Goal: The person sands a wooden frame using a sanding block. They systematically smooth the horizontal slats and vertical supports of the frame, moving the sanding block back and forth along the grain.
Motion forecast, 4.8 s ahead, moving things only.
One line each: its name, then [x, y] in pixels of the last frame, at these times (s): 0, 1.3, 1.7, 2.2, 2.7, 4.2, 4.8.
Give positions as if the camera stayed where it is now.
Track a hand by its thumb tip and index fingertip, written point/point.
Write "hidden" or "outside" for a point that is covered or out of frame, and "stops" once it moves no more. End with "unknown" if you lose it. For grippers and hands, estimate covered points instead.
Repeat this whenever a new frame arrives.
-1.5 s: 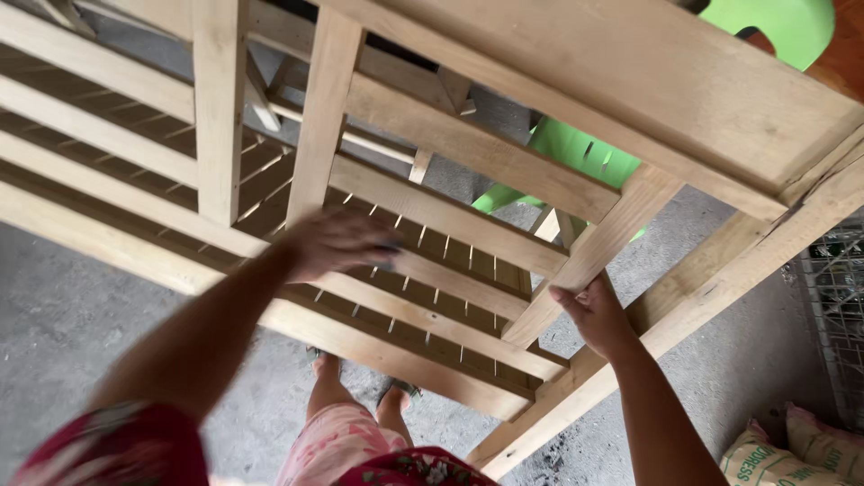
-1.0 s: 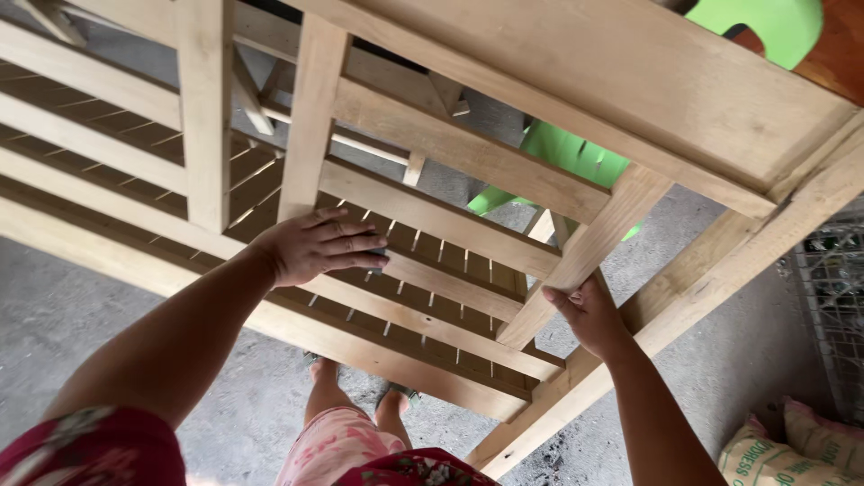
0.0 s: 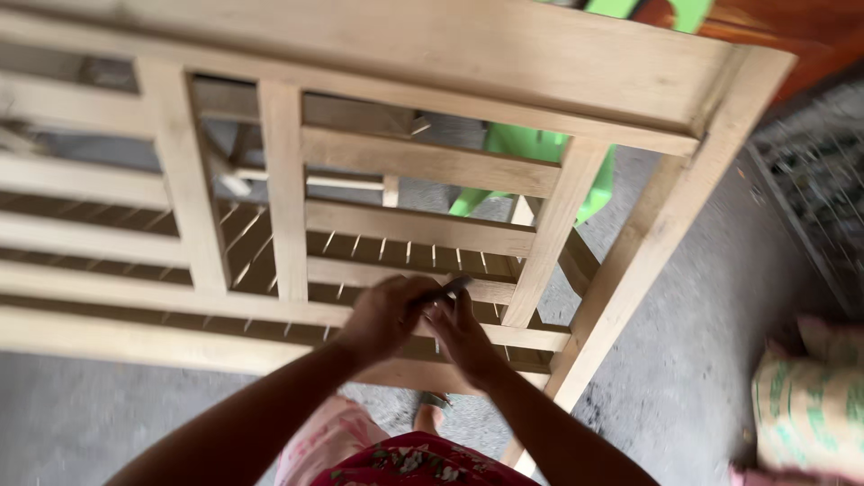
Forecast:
dark gray sanding block: [443, 290] [353, 276] [357, 276] [359, 289] [364, 295] [361, 275] [396, 279]
left hand: [425, 304]/[437, 287] [281, 155]/[290, 162] stops
right hand: [436, 308]/[443, 279] [374, 265]/[375, 266] [373, 255]/[371, 277] [388, 280]/[367, 272] [390, 287]/[378, 269] [399, 251]/[381, 248] [396, 247]/[395, 279]

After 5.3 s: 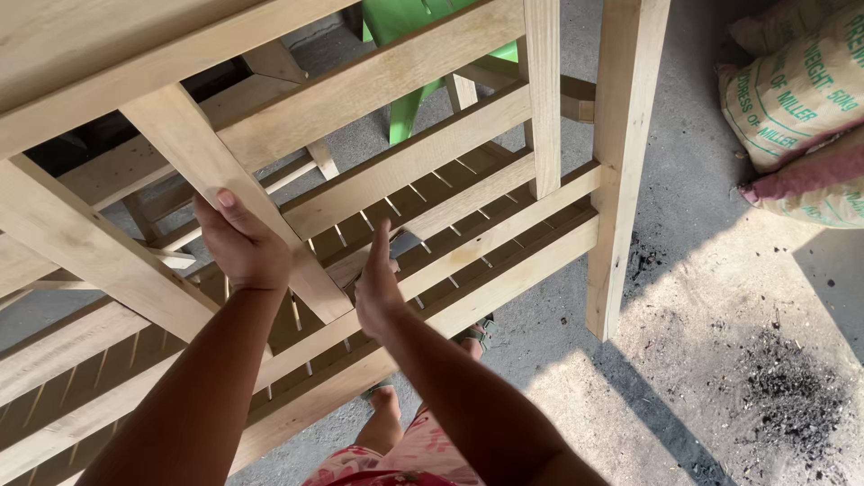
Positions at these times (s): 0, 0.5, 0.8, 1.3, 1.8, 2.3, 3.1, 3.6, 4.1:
dark gray sanding block: [391, 250] [402, 256] [402, 262] [417, 254] [478, 195] [496, 169] [507, 163] [516, 154] [455, 192]
right hand: [380, 235]/[381, 244] [435, 229]/[397, 238] [427, 249]/[392, 240] [423, 253]/[399, 245] [466, 199]/[499, 189] [478, 177]/[521, 153] [490, 161]/[538, 156] [488, 163]/[535, 150] [438, 203]/[463, 165]

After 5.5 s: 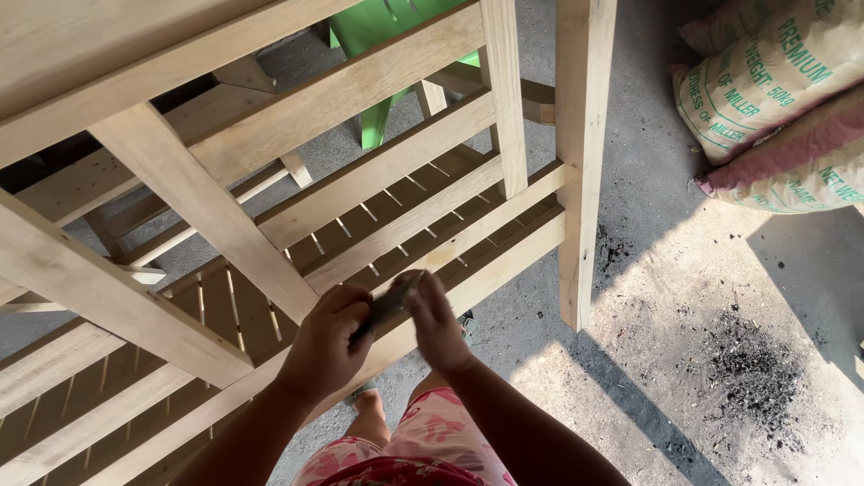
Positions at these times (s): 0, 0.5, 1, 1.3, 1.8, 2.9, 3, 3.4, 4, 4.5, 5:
dark gray sanding block: [386, 305] [431, 255] [399, 271] [496, 210] [474, 223] [354, 313] [404, 287] [366, 306] [415, 271] [366, 307] [333, 336]
left hand: [369, 330]/[368, 320] [454, 269]/[420, 233] [409, 264]/[399, 271] [490, 208]/[488, 210] [483, 234]/[477, 218] [398, 316]/[405, 284] [447, 282]/[452, 252] [409, 312]/[417, 276] [453, 296]/[456, 259] [408, 323]/[407, 286] [380, 342]/[378, 306]
right hand: [414, 291]/[401, 281] [594, 209]/[596, 197] [535, 168]/[539, 124] [528, 201]/[548, 177] [526, 205]/[548, 177] [516, 211]/[524, 168] [504, 220]/[525, 166] [493, 224]/[530, 171] [496, 222]/[525, 181] [503, 206]/[524, 176] [514, 197]/[524, 170]

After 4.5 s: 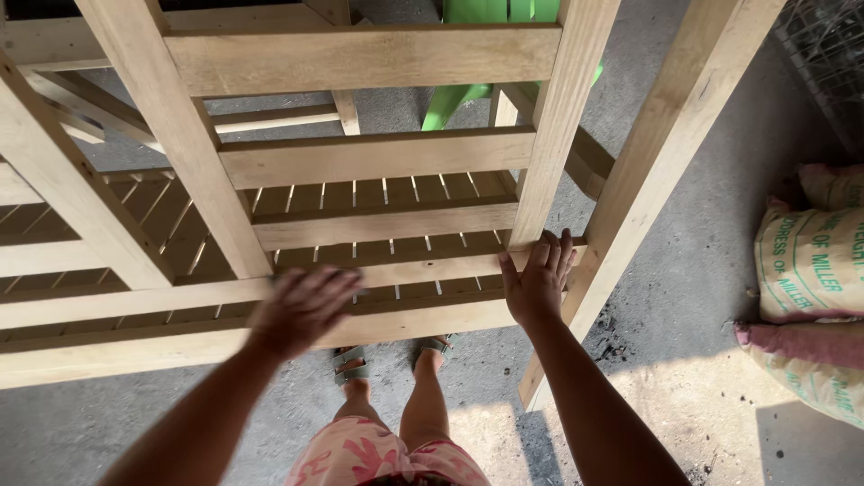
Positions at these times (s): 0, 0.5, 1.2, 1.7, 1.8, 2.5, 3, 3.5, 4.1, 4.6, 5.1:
dark gray sanding block: [311, 283] [257, 296] [356, 268] [399, 282] [375, 286] [517, 259] [548, 249] [553, 258] [551, 255] [489, 256] [333, 274]
left hand: [344, 321]/[362, 285] [303, 326]/[317, 291] [378, 280]/[368, 251] [413, 300]/[440, 285] [388, 297]/[415, 285] [523, 282]/[558, 269] [560, 268]/[579, 234] [584, 270]/[597, 230] [576, 269]/[583, 227] [513, 279]/[550, 263] [365, 296]/[402, 280]
right hand: [502, 255]/[539, 236] [514, 253]/[542, 230] [548, 257]/[547, 223] [545, 316]/[566, 281] [543, 321]/[562, 287] [557, 314]/[574, 281] [568, 306]/[582, 276] [568, 306]/[580, 274] [566, 306]/[582, 272] [570, 308]/[579, 281] [560, 312]/[571, 287]

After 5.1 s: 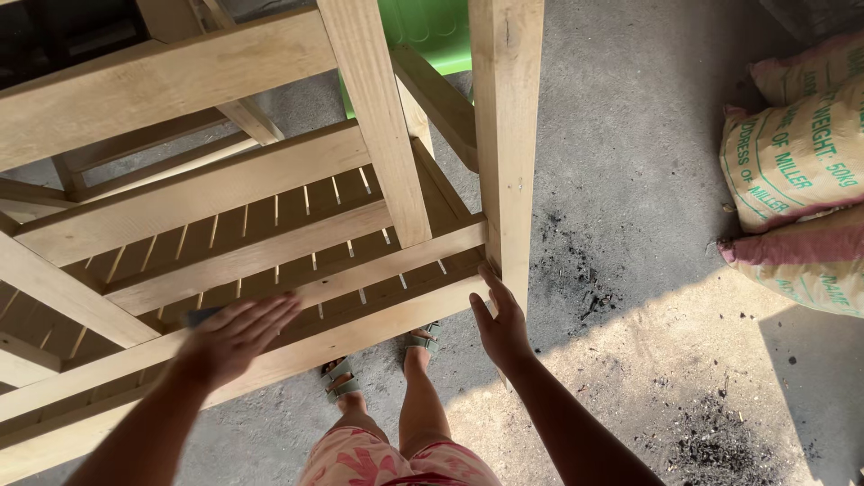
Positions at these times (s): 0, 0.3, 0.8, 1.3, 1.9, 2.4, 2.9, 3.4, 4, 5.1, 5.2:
dark gray sanding block: [221, 319] [342, 273] [261, 302] [78, 367] [111, 362] [372, 315] [394, 151] outside [359, 49] [389, 133] [364, 27]
left hand: [267, 331]/[303, 304] [377, 287]/[410, 267] [291, 303]/[329, 286] [122, 369]/[162, 352] [155, 372]/[187, 348] [350, 310]/[346, 306] [254, 136]/[235, 175] [243, 125]/[232, 162] stops
right hand: [473, 297]/[482, 267] [464, 306]/[470, 278] [418, 310]/[422, 284] [352, 347]/[359, 321] [336, 364]/[347, 340] [365, 310]/[368, 282] [394, 161]/[410, 124] [358, 36]/[381, 45] outside/[353, 11] [388, 103]/[390, 114] [371, 12]/[374, 34]

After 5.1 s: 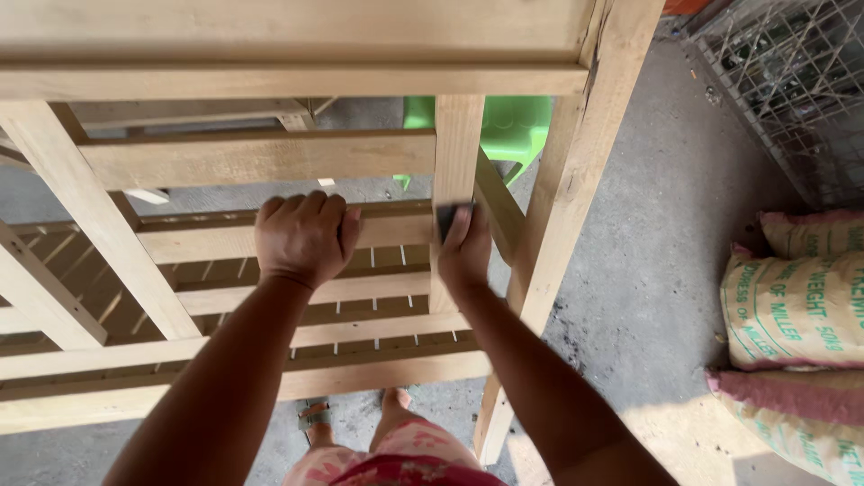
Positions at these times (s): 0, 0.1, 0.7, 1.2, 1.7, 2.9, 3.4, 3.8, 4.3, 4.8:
dark gray sanding block: [454, 224] [460, 144] [465, 145] [453, 213] [449, 232] [469, 157] [450, 276] [480, 204] [451, 143] [437, 129]
left hand: [352, 202]/[332, 226] [353, 203]/[332, 225] [351, 202]/[332, 225] [350, 202]/[329, 227] [350, 203]/[331, 224] [348, 207]/[330, 229] [482, 340]/[433, 232] [458, 240]/[498, 172] [445, 185]/[481, 135] [407, 156]/[466, 119]
right hand: [462, 204]/[457, 207] [470, 139]/[464, 149] [475, 135]/[465, 146] [462, 193]/[465, 183] [445, 225]/[465, 201] [477, 115]/[488, 121] [450, 252]/[446, 252] [486, 233]/[473, 225] [484, 214]/[493, 189] [423, 210]/[477, 189]

